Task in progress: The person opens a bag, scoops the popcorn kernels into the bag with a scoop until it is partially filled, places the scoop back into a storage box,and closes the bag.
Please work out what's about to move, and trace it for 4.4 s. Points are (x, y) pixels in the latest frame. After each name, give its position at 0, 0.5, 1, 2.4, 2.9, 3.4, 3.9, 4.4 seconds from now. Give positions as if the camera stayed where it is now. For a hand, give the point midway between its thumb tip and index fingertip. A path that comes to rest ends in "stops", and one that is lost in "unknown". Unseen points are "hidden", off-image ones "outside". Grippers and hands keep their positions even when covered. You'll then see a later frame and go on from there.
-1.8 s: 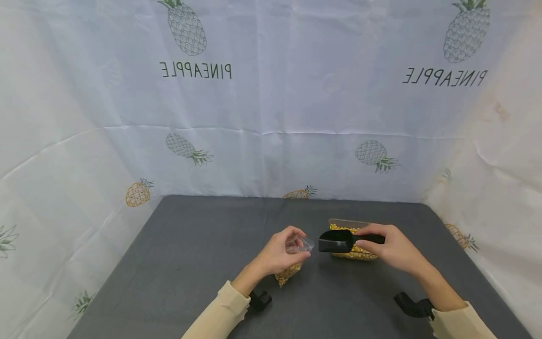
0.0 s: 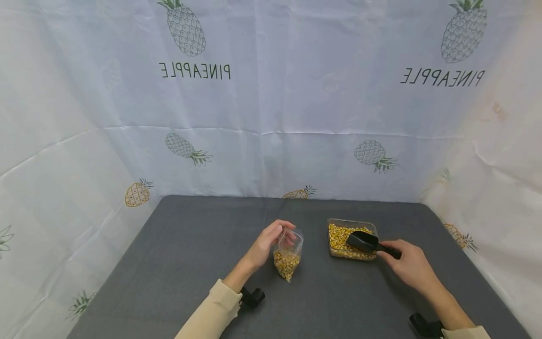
right hand: (381, 253) (382, 257) (380, 250) (301, 256) (295, 262) (302, 255) (311, 247) (316, 241)

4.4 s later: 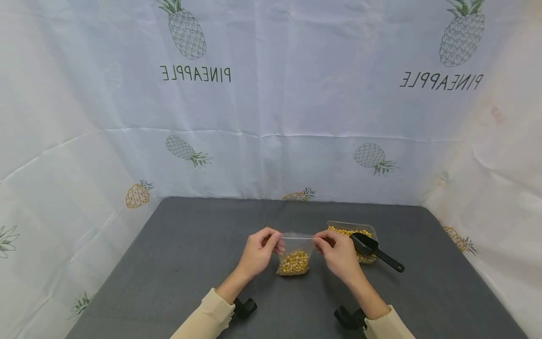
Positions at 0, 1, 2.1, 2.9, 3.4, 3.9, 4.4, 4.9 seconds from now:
left hand: (282, 241) (283, 240) (286, 243) (289, 245) (290, 247) (293, 249) (295, 251) (296, 252)
right hand: (315, 243) (314, 245) (309, 246) (307, 247) (304, 248) (303, 250) (300, 251) (299, 253)

